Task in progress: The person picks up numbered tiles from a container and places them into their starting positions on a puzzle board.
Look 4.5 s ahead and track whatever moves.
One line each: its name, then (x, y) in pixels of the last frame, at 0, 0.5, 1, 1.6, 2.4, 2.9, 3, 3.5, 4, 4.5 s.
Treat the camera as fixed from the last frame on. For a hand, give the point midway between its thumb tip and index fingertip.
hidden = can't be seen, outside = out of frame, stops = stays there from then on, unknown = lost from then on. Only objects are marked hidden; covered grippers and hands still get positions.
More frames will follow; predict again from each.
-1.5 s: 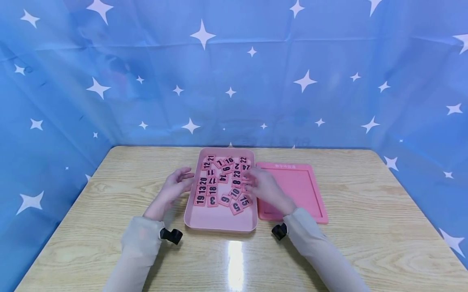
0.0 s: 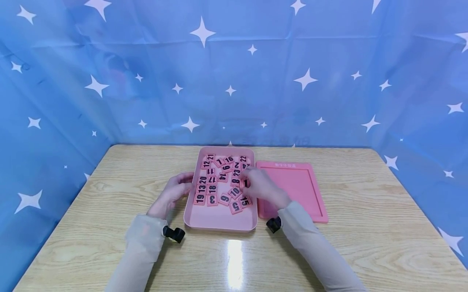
pink tile numbered 1: (246, 184) (250, 178) (264, 173) (267, 175) (266, 174) (266, 170) stops
right hand: (246, 185) (248, 179) (265, 173) (270, 175) (274, 175) stops

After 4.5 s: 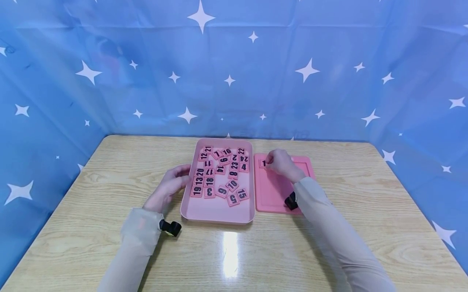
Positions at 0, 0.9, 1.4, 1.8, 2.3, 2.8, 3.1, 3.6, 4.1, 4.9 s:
right hand: (272, 166) (272, 167) (271, 166) (271, 164) (250, 148) (236, 151) (237, 155) (240, 158) (240, 160) (235, 155)

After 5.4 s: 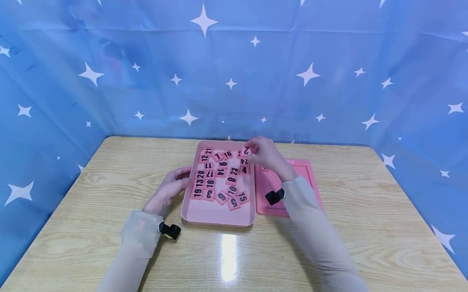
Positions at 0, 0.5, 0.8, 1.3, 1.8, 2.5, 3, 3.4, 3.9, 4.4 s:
pink tile numbered 2: (246, 152) (270, 159) (277, 167) (278, 172) (279, 174) (276, 168) stops
right hand: (252, 152) (276, 160) (282, 169) (284, 174) stops

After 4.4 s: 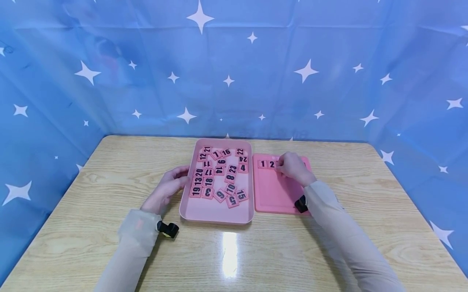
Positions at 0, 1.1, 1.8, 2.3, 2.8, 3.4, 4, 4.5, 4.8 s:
pink tile numbered 3: (208, 192) (208, 192) (208, 192) (208, 193) (208, 194) (210, 185) (223, 170) (248, 165) (267, 166)
right hand: (282, 170) (242, 170) (216, 190) (215, 195) (215, 197) (218, 188) (232, 172) (257, 167) (276, 169)

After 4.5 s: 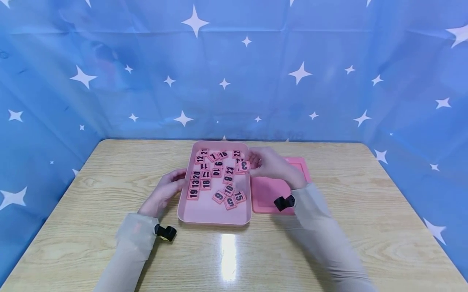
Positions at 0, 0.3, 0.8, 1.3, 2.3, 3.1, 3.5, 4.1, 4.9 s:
pink tile numbered 3: (244, 165) (263, 166) (284, 172) (286, 175) (284, 171) (278, 165) stops
right hand: (253, 168) (272, 169) (293, 175) (294, 178) (290, 176) (289, 172) (288, 171) (270, 154) (243, 161)

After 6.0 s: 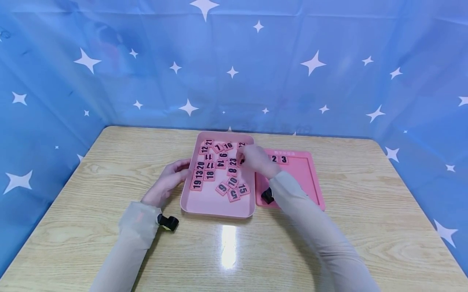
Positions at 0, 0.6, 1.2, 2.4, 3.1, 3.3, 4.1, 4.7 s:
pink tile numbered 4: (243, 162) (242, 163) (242, 163) (285, 155) (295, 161) stops
right hand: (247, 161) (247, 163) (247, 164) (290, 156) (301, 162) stops

